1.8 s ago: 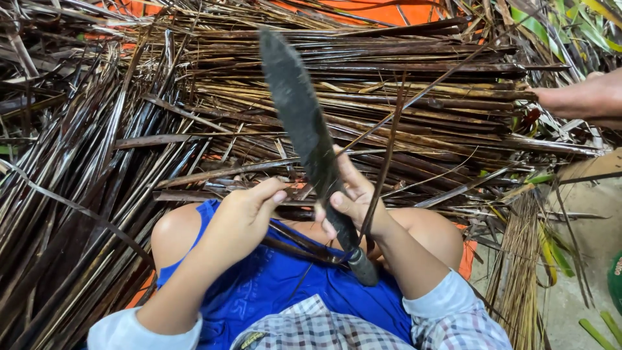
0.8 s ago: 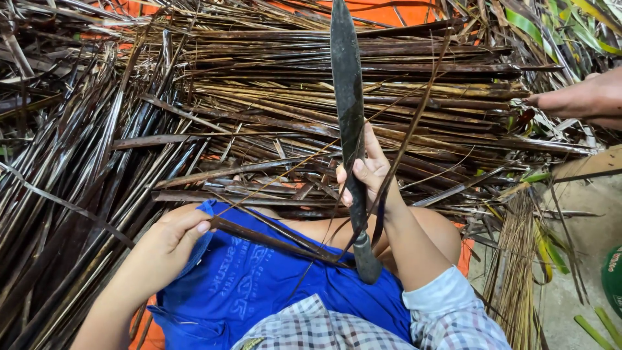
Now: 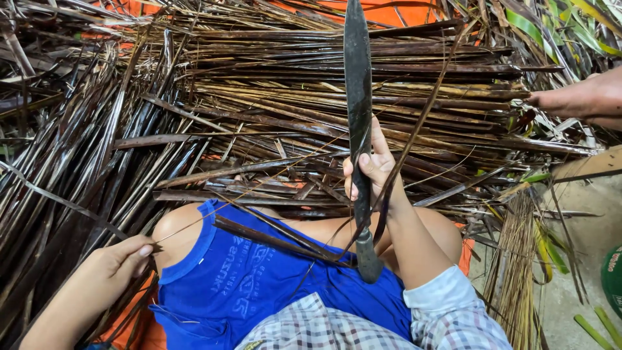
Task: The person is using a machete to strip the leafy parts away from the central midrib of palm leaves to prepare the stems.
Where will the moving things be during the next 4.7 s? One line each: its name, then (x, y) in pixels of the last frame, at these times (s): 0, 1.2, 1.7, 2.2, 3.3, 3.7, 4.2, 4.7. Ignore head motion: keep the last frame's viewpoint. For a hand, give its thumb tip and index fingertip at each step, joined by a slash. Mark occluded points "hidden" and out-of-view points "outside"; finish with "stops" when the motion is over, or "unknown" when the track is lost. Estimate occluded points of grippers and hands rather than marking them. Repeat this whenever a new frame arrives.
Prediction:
machete: (360, 139) (362, 142) (367, 141) (373, 139) (373, 140) (372, 144) (374, 143) (386, 139)
thin palm leaf midrib: (277, 175) (196, 199) hidden hidden hidden hidden hidden hidden
narrow brown leaf strip: (395, 173) (396, 165) (397, 164) (383, 160) (394, 164) (380, 167) (370, 165) (236, 131)
right hand: (361, 159)/(371, 116) (362, 155)/(374, 114) (367, 150)/(383, 113) (373, 141)/(387, 108) (372, 152)/(372, 121) (371, 139)/(378, 116) (375, 138)/(387, 117) (384, 133)/(387, 118)

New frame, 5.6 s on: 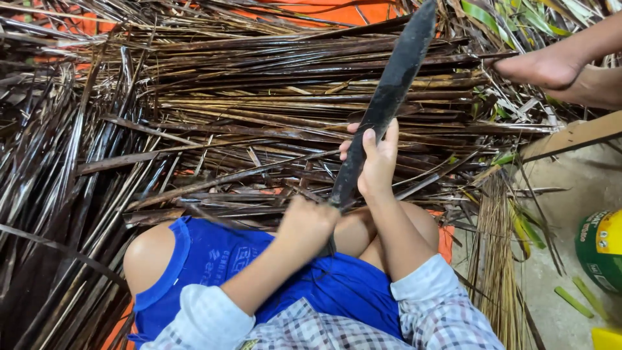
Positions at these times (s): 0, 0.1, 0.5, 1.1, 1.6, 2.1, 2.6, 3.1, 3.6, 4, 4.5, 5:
machete: (369, 131) (374, 132) (387, 130) (331, 163) (320, 165) (288, 181) (287, 183) (283, 184) (302, 173) (309, 169) (332, 152) (284, 177)
thin palm leaf midrib: (267, 228) (261, 232) (247, 240) (297, 184) (290, 191) (262, 181) (260, 186) (258, 187) (261, 185) (248, 197) (203, 186) (255, 185)
left hand: (332, 220)/(331, 222) (344, 234)/(338, 230) (296, 241)/(293, 249) (297, 211)/(305, 200) (287, 185)/(297, 182) (272, 176)/(286, 180) (277, 175)/(289, 184) (260, 180)/(280, 185) (253, 184)/(263, 190) (242, 197)/(247, 208) (204, 187)/(211, 184) (267, 175)/(281, 174)
right hand: (369, 129)/(382, 112) (375, 126)/(389, 111) (391, 124)/(413, 113) (327, 151)/(332, 125) (319, 181)/(327, 138) (293, 203)/(306, 148) (292, 207)/(302, 153) (291, 205)/(298, 155) (305, 188)/(312, 146) (307, 176)/(319, 137) (328, 160)/(347, 118) (294, 210)/(303, 149)

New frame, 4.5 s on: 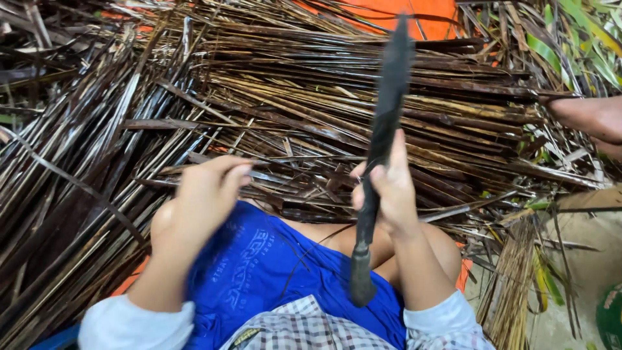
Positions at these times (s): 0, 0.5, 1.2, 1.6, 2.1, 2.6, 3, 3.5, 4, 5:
machete: (379, 160) (328, 175) (327, 175) (333, 172) (357, 164) (380, 163) (330, 178) (311, 185) (332, 175) (335, 201)
thin palm leaf midrib: (248, 167) (300, 177) (302, 179) (304, 179) (285, 188) (267, 178) (285, 178) (282, 187) (291, 185) (256, 175)
left hand: (248, 169)/(255, 167) (313, 170)/(327, 172) (308, 169)/(323, 180) (310, 178)/(318, 184) (281, 190)/(290, 195) (258, 183)/(271, 183) (285, 177)/(298, 179) (293, 180)/(301, 189) (291, 182)/(302, 185) (257, 178)/(260, 174)
right hand: (375, 167)/(400, 130) (333, 210)/(353, 152) (333, 207)/(349, 156) (337, 203)/(353, 153) (356, 189)/(374, 144) (376, 177)/(401, 133) (336, 214)/(354, 156) (321, 220)/(333, 163) (337, 210)/(353, 158) (329, 174)/(349, 151)

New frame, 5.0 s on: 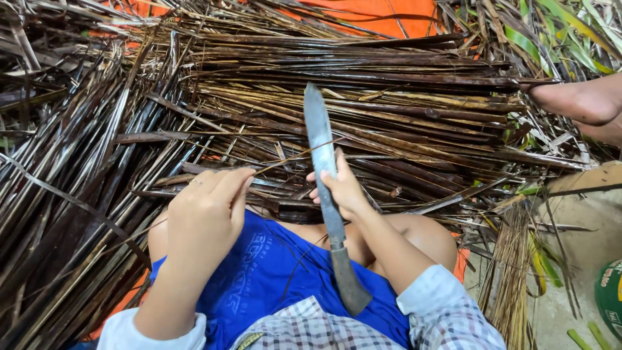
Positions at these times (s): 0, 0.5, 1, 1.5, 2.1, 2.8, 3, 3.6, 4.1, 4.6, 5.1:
machete: (329, 199) (322, 214) (322, 214) (322, 214) (322, 214) (322, 214) (322, 214) (322, 214) (303, 212) (313, 209) (289, 196)
thin palm leaf midrib: (248, 176) (206, 194) hidden hidden hidden hidden hidden hidden hidden hidden hidden
long brown palm leaf: hidden hidden hidden hidden hidden (367, 40) (346, 56) (258, 67) (253, 76) (244, 67) (335, 100)
left hand: (249, 179)/(251, 175) (271, 185)/(273, 186) (281, 168)/(287, 162) (273, 171)/(266, 136) (281, 169)/(281, 151) (292, 163)/(296, 158) (320, 177)/(329, 159) (271, 149)/(278, 136) (262, 147)/(272, 139) (252, 144)/(264, 139) (289, 175)/(291, 155)
right hand: (321, 172)/(340, 149) (356, 165)/(357, 163) (473, 231)/(469, 223) outside/(525, 348) (391, 109)/(393, 107) (361, 32)/(362, 31) (346, 31)/(343, 35) (320, 176)/(339, 165) (295, 194)/(312, 181) (296, 182)/(314, 166) (296, 201)/(292, 169)

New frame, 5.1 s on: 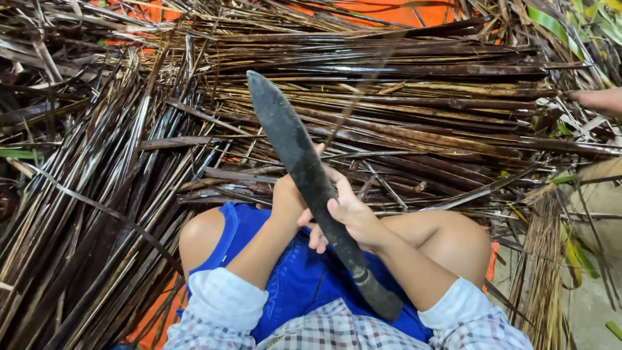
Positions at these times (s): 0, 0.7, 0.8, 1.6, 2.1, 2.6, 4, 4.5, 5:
machete: (319, 196) (324, 204) (325, 205) (335, 206) (334, 211) (334, 212) (360, 192) (379, 182) (382, 175)
long brown palm leaf: (358, 95) (387, 87) (371, 86) (430, 92) (368, 93) (379, 95) (382, 113) (356, 138) (339, 141)
left hand: (313, 174)/(314, 154) (313, 178)/(314, 159) (310, 177)/(312, 159) (319, 181)/(322, 165) (307, 173)/(311, 160) (313, 173)/(317, 162) (281, 208)/(287, 205) (226, 212)/(229, 223) (180, 212)/(188, 206)
right hand: (328, 201)/(320, 168) (330, 203)/(332, 161) (331, 203)/(332, 162) (334, 196)/(334, 160) (331, 201)/(330, 164) (329, 204)/(330, 163) (357, 177)/(361, 140) (373, 155)/(379, 126) (381, 150)/(388, 121)

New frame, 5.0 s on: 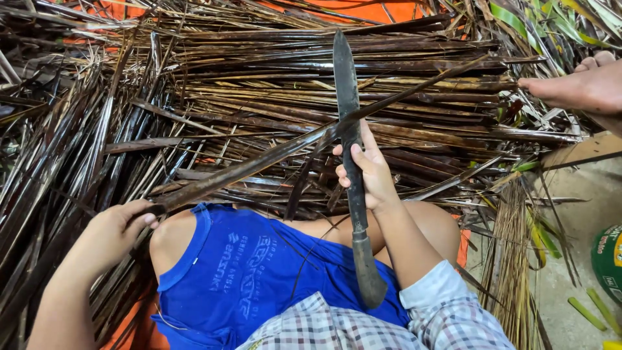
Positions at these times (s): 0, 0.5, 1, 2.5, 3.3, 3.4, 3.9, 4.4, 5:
machete: (354, 170) (363, 163) (394, 156) (312, 174) (325, 175) (323, 176) (323, 178) (312, 178) (306, 185)
long brown palm leaf: (311, 138) (293, 142) (200, 136) (413, 57) (374, 102) (371, 104) (375, 103) (451, 99) (448, 121)
left hand: (149, 217)/(158, 210) (115, 214)/(122, 208) (37, 236)/(44, 228) (309, 178)/(298, 139) (282, 199)/(283, 195) (283, 214)/(287, 200) (264, 140)/(272, 136) (293, 162)/(310, 155) (286, 171)/(296, 156)
right hand: (352, 146)/(358, 116) (363, 141)/(371, 112) (401, 126)/(414, 101) (315, 171)/(309, 138) (321, 162)/(319, 134) (319, 164)/(316, 136) (318, 166)/(316, 136) (319, 188)/(319, 147) (316, 202)/(313, 155)

